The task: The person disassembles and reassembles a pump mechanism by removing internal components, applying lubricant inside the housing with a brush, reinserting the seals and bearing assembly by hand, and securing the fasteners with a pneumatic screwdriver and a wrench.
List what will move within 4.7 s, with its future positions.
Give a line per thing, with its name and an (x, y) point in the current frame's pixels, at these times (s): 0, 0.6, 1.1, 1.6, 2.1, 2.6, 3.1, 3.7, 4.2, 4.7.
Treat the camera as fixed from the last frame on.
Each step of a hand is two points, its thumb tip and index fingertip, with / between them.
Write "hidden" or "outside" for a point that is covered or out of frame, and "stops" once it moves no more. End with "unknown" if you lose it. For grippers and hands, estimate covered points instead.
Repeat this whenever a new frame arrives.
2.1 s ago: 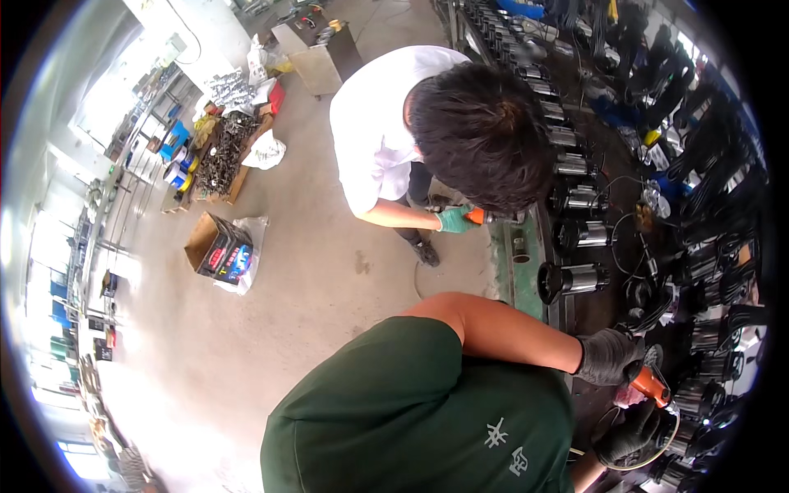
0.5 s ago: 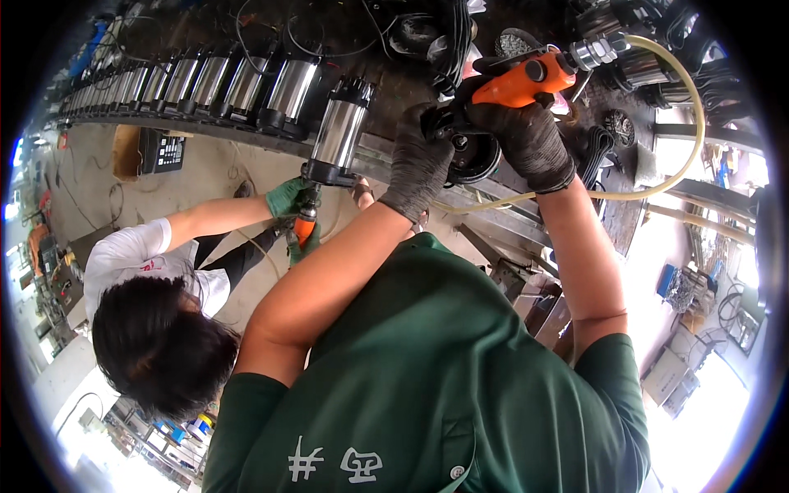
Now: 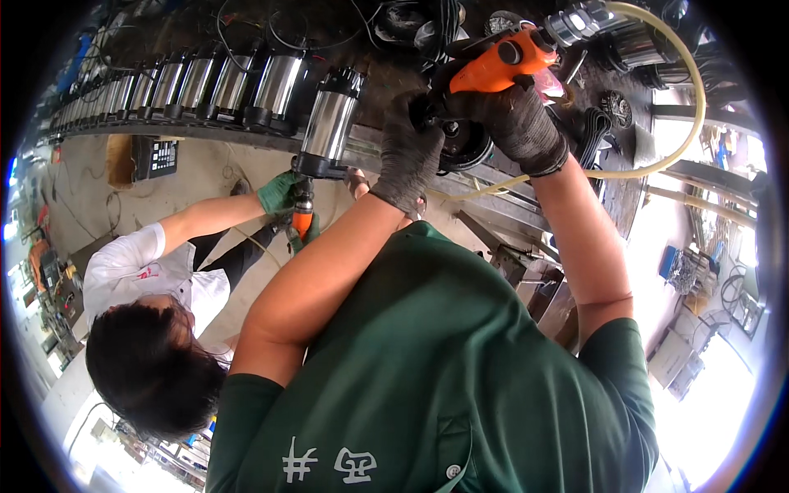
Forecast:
orange pneumatic screwdriver: (499, 65) (456, 71) (458, 66) (460, 61) (466, 63) (476, 54) (492, 58) (609, 119) (550, 131) (523, 139)
left hand: (439, 122)/(427, 100) (438, 114)/(426, 89) (431, 112)/(426, 83) (432, 109)/(426, 81) (437, 110)/(430, 80) (431, 125)/(423, 85) (433, 137)/(424, 95) (433, 97)/(435, 126) (442, 151)/(444, 107) (434, 164)/(444, 115)
right hand: (454, 103)/(454, 64) (420, 82)/(420, 36) (418, 69)/(417, 42) (426, 67)/(429, 33) (428, 74)/(428, 41) (426, 76)/(431, 35) (447, 107)/(441, 76) (562, 121)/(542, 88) (493, 145)/(511, 105) (483, 172)/(469, 101)

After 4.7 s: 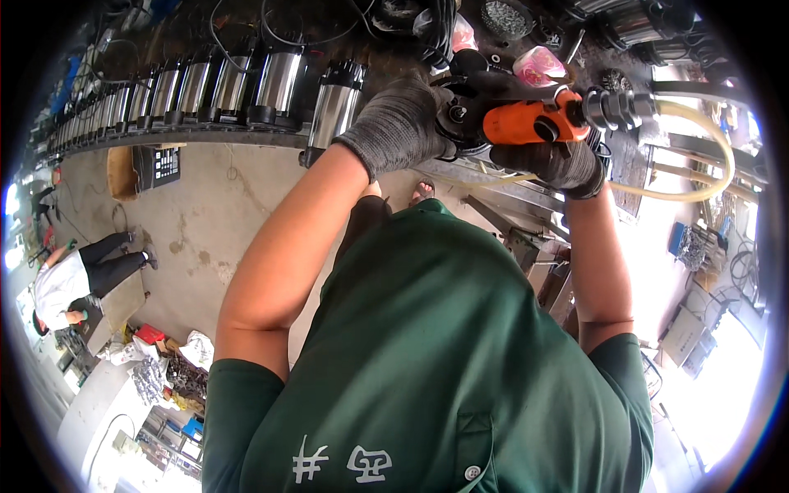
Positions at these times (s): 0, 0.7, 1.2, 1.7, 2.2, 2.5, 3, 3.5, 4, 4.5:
orange pneumatic screwdriver: (533, 122) (532, 99) (536, 113) (557, 121) (567, 101) (563, 95) (553, 60) (549, 55) (557, 56) (549, 70)
right hand: (495, 156)/(476, 87) (470, 109)/(473, 80) (485, 125)/(502, 70) (505, 123)/(524, 83) (516, 102)/(533, 68) (506, 106)/(514, 75) (501, 66)/(509, 38) (497, 61)/(506, 38) (510, 62)/(518, 44) (496, 93)/(514, 59)

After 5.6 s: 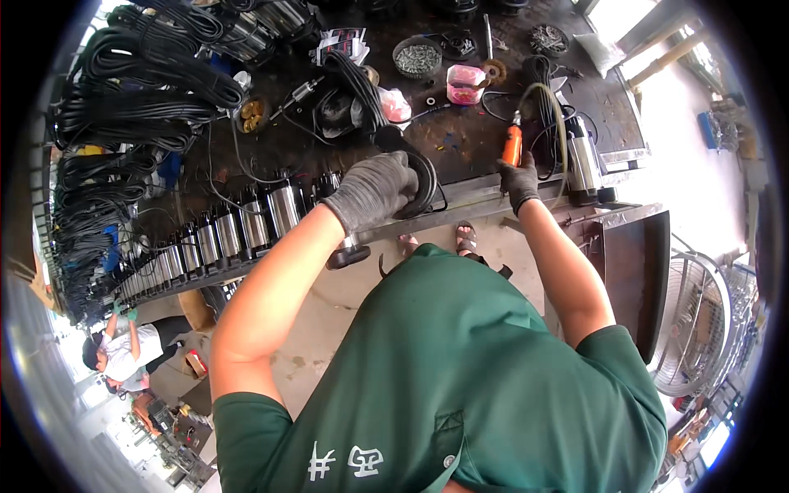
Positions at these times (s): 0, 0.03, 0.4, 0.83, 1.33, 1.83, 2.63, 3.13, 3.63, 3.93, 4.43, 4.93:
triangular metal seal housing plate: hidden hidden hidden (400, 181) (400, 182) (399, 181) (400, 138) (480, 114) (512, 151) (548, 172) (583, 201) (583, 201)
small white and black seal ring: hidden hidden hidden hidden hidden hidden hidden hidden (511, 151) (541, 172) (573, 204) (573, 204)
left hand: (402, 199)/(406, 189) (402, 200)/(407, 189) (397, 201)/(404, 190) (387, 201)/(386, 165) (391, 200)/(382, 177) (399, 196)/(385, 174) (401, 170)/(379, 137) (473, 125)/(484, 122) (469, 130)/(495, 117) (517, 168)/(511, 169) (563, 207)/(545, 196) (563, 201)/(550, 189)
right hand: (496, 159)/(515, 151) (496, 161)/(519, 152) (492, 165)/(515, 141) (497, 141)/(517, 122) (507, 144)/(518, 112) (416, 157)/(419, 141) (435, 155)/(433, 110) (473, 150)/(478, 92) (516, 179)/(518, 120) (538, 202)/(550, 137) (586, 232)/(567, 176) (589, 228)/(568, 188)

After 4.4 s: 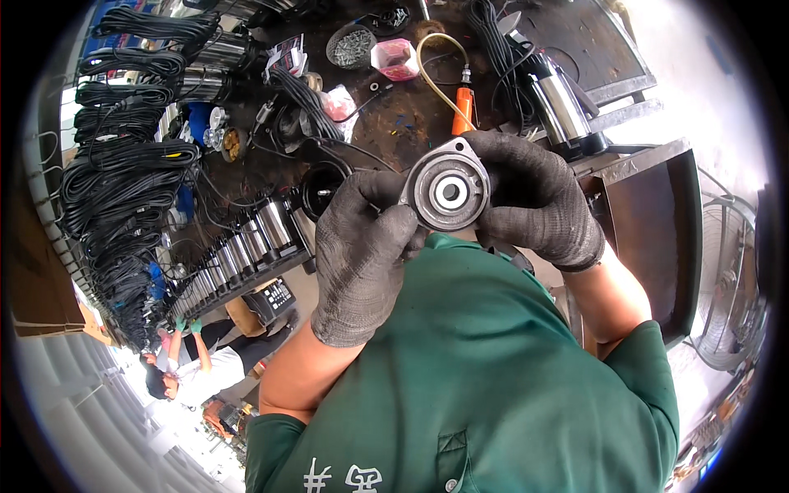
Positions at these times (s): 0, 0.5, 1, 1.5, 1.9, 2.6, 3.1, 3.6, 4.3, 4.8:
triangular metal seal housing plate: (448, 190) (459, 187) (400, 203) (333, 218) (379, 202) (414, 214) (410, 213) (410, 218) (408, 225) (406, 218)
brass-tipped T-handle tool: hidden hidden hidden hidden (591, 210) (593, 206) (537, 201) (428, 221) (429, 229) (442, 223)
small white and black seal ring: (451, 192) (460, 189) (402, 205) (332, 219) (376, 202) (414, 215) (411, 215) (413, 221) (407, 229) (412, 223)
left hand: (409, 208)/(406, 191) (424, 194)/(424, 176) (376, 200)/(395, 199) (314, 219)/(329, 209) (352, 199)/(370, 194) (392, 218)/(399, 212) (400, 227)/(394, 212) (405, 229)/(394, 214) (387, 222)/(392, 223) (397, 223)/(388, 215)
right hand: (477, 227)/(454, 151) (492, 217)/(461, 166) (444, 197)/(421, 179) (560, 190)/(559, 184) (584, 227)/(587, 227) (575, 208)/(582, 211) (532, 223)/(536, 176) (466, 241)/(439, 209) (467, 240)/(437, 218) (466, 235)/(451, 208)

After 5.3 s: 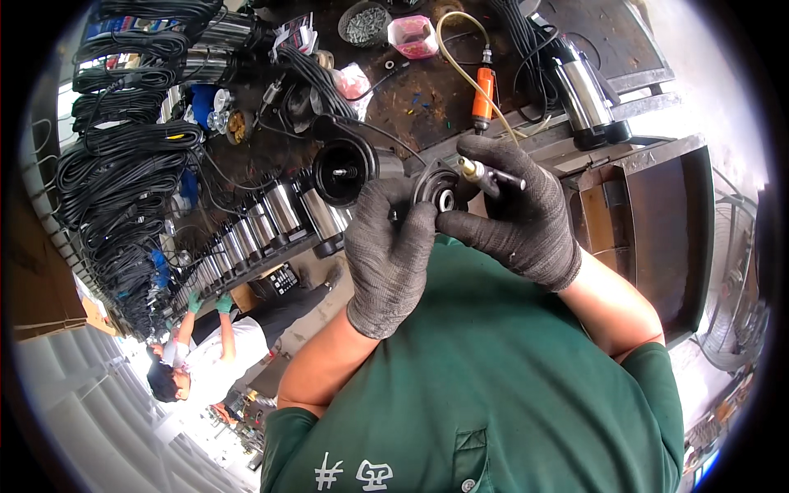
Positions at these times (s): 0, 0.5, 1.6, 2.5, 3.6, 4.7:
triangular metal seal housing plate: (436, 194) (433, 192) (452, 218) (452, 205) (432, 199) (430, 202)
brass-tipped T-handle tool: (485, 180) (472, 167) (539, 158) (540, 156) (499, 268) (474, 163)
small white and black seal ring: (446, 201) (449, 198) (524, 208) (507, 209) (449, 197) (436, 209)
left hand: (429, 204)/(418, 195) (426, 204)/(420, 197) (433, 246)/(426, 219) (414, 208)/(423, 192) (407, 203)/(405, 194) (408, 215)/(408, 193)
right hand: (449, 229)/(462, 145) (446, 217)/(457, 140) (539, 210)/(494, 144) (522, 211)/(479, 140) (470, 258)/(445, 196) (442, 224)/(448, 155)

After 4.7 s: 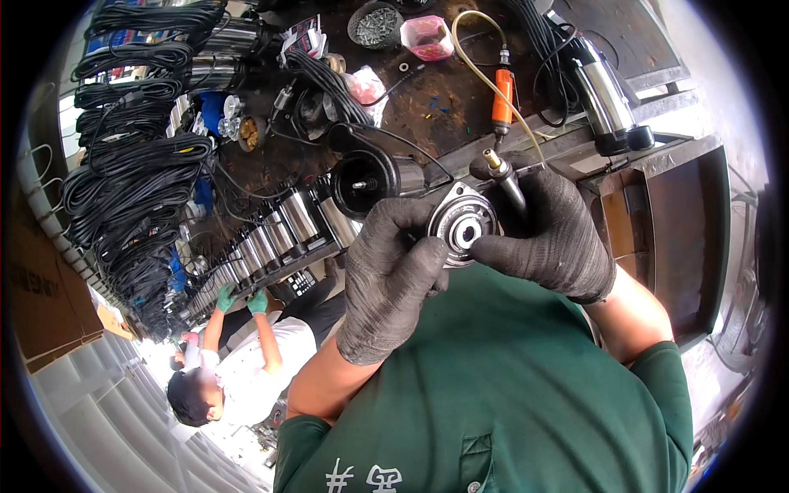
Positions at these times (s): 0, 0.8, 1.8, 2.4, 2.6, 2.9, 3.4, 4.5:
triangular metal seal housing plate: (462, 227) (453, 227) (483, 259) (460, 251) (466, 238) (465, 234) (465, 227) (474, 232)
brass-tipped T-handle tool: (508, 185) (581, 180) (632, 241) (632, 241) (632, 241) (632, 241) hidden hidden
small white and black seal ring: (467, 233) (452, 231) (485, 263) (472, 245) (467, 239) (467, 235) (468, 228) (477, 234)
left hand: (441, 244)/(438, 216) (444, 239)/(427, 217) (464, 290)/(466, 248) (458, 261)/(447, 239) (451, 256)/(449, 237) (469, 248)/(463, 235) (450, 247)/(448, 230) (453, 255)/(451, 227)
right hand: (474, 250)/(480, 174) (574, 201)/(572, 173) (511, 258)/(492, 220) (467, 262)/(467, 243) (516, 190)/(489, 172) (521, 170)/(455, 118) (553, 202)/(540, 170) (498, 198)/(516, 139)

